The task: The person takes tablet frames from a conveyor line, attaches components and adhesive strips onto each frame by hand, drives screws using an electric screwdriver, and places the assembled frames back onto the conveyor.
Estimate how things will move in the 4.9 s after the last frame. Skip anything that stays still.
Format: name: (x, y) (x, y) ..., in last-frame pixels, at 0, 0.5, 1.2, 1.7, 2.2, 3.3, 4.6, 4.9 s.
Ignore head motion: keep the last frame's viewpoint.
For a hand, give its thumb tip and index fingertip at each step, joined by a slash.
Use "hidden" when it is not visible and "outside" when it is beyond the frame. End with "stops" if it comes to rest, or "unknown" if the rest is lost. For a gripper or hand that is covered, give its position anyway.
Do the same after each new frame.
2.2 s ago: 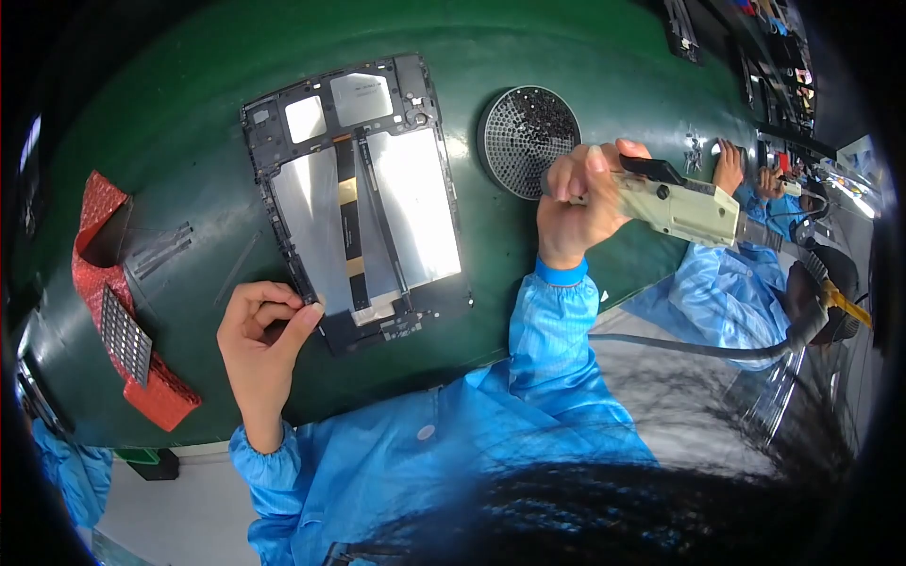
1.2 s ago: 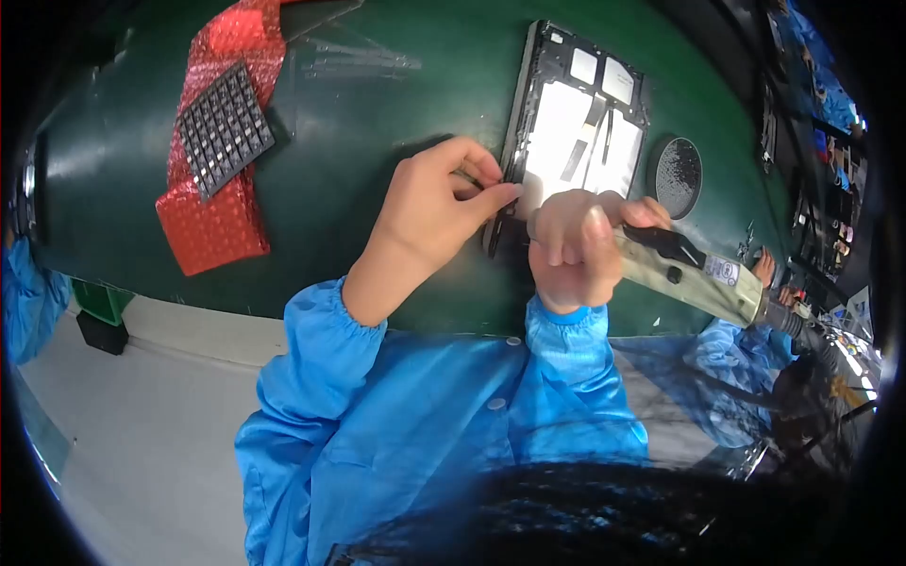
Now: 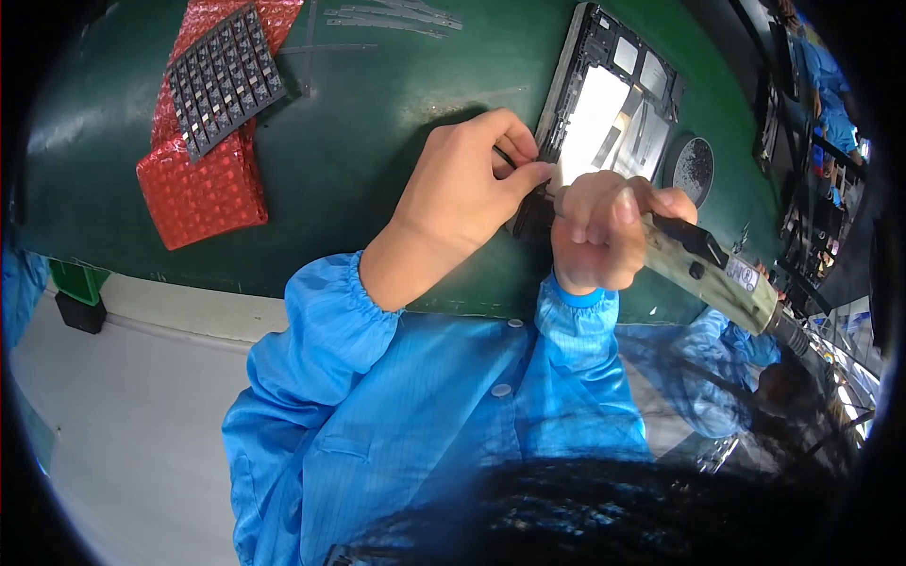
cream electric screwdriver: (697, 266) (699, 265) (729, 221) (750, 277) (759, 287) (704, 246) (686, 263) (756, 319)
left hand: (544, 170)/(525, 157) (544, 171)/(525, 158) (548, 177)/(531, 160) (567, 201)/(578, 171) (565, 204)/(584, 181) (542, 165)/(526, 131) (547, 181)/(539, 152) (410, 80)/(373, 14)
right hand: (621, 201)/(666, 189) (627, 203)/(669, 188) (655, 152)/(682, 142) (690, 215)/(728, 207) (702, 227)/(747, 224) (615, 216)/(674, 192) (570, 191)/(616, 183) (715, 248)/(740, 248)

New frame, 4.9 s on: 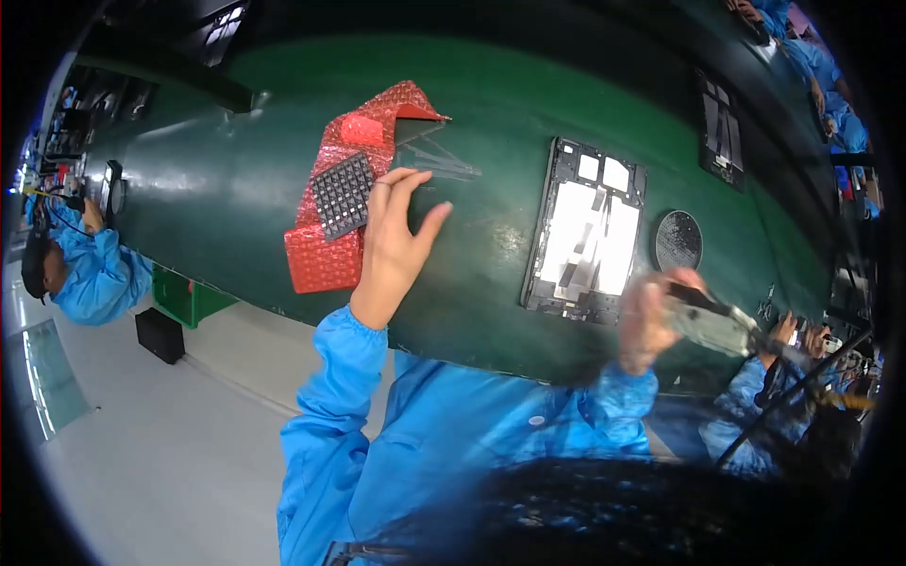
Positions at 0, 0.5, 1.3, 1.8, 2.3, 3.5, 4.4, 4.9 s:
black tablet frame with silver panel: (585, 235) (585, 235) (571, 97) (526, 35) stops
black tablet frame with silver panel: (721, 130) (721, 130) (721, 130) (721, 130) (710, 110) (592, 213) stops
cream electric screwdriver: (704, 321) (768, 333) (770, 314) (770, 311) (771, 314) (715, 289) stops
black grid tray of small components: (344, 195) (344, 195) (344, 195) (344, 195) (344, 195) (329, 197) (423, 220) (430, 244)
left hand: (444, 209)/(424, 176) (474, 183)/(449, 144) (578, 153)/(566, 98) (698, 167)/(693, 120) (704, 129)/(694, 115) (314, 199)/(293, 178) (399, 252)/(400, 233) (399, 239)/(374, 211)
right hand: (653, 279)/(681, 274) (739, 307)/(746, 307) (729, 291)/(732, 294) (726, 292)/(731, 294) (730, 287)/(735, 285) (682, 336)/(705, 339) (454, 233)/(465, 194) (436, 221)/(441, 205)

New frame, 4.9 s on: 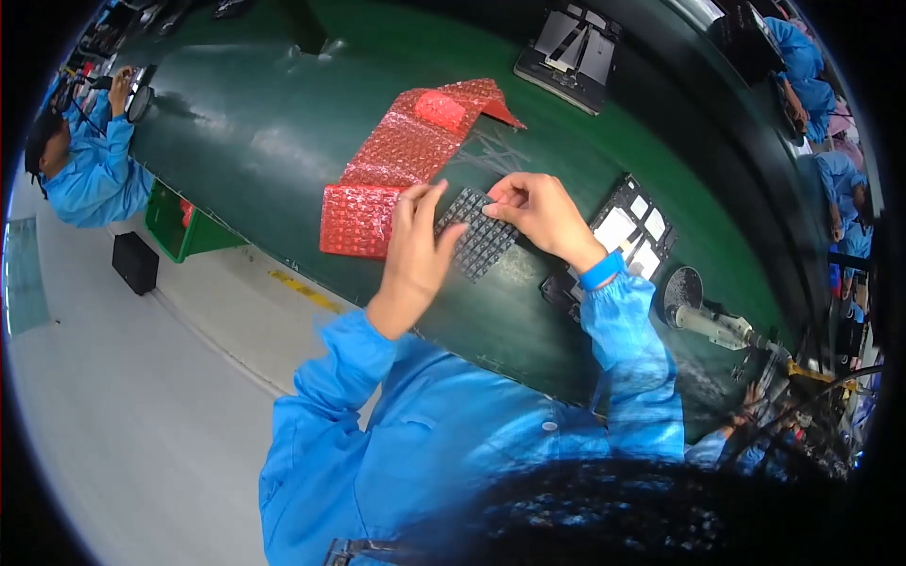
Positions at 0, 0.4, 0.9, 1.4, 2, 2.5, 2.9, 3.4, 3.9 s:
left hand: (458, 219)/(444, 186) (481, 280)/(482, 225) (495, 275)/(490, 232) (490, 273)/(489, 235) (487, 274)/(479, 238) (482, 274)/(467, 235) (482, 275)/(457, 235) (493, 280)/(467, 233) (496, 281)/(476, 239)
right hand: (492, 212)/(497, 199) (487, 214)/(495, 203) (488, 224)/(497, 207) (501, 236)/(507, 220) (493, 232)/(504, 217) (466, 207)/(478, 200) (465, 210)/(481, 199) (461, 211)/(475, 196) (460, 210)/(472, 197)

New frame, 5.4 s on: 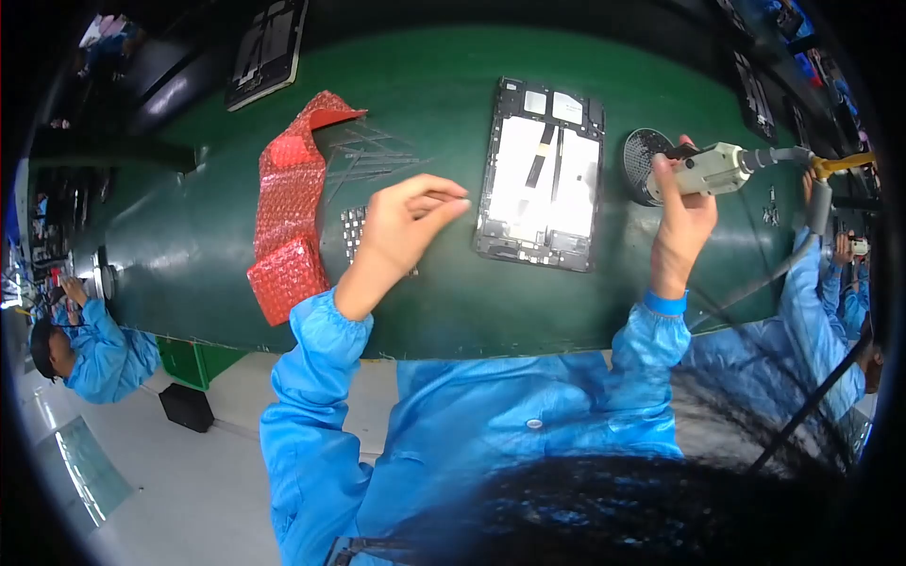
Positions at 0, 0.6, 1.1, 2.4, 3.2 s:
cream electric screwdriver: (699, 171) (732, 193) (739, 171) (728, 158) (699, 182)
tiny metallic component: (469, 200) (493, 202) (488, 212) (497, 225) (502, 228)
left hand: (457, 208)/(457, 196) (480, 204)/(479, 194) (484, 205)/(471, 171) (488, 224)/(486, 212) (488, 229)/(491, 214)
right hand: (661, 162)/(684, 144) (717, 176)/(715, 153) (735, 164)/(720, 149) (701, 152)/(707, 148) (736, 185)/(730, 157)

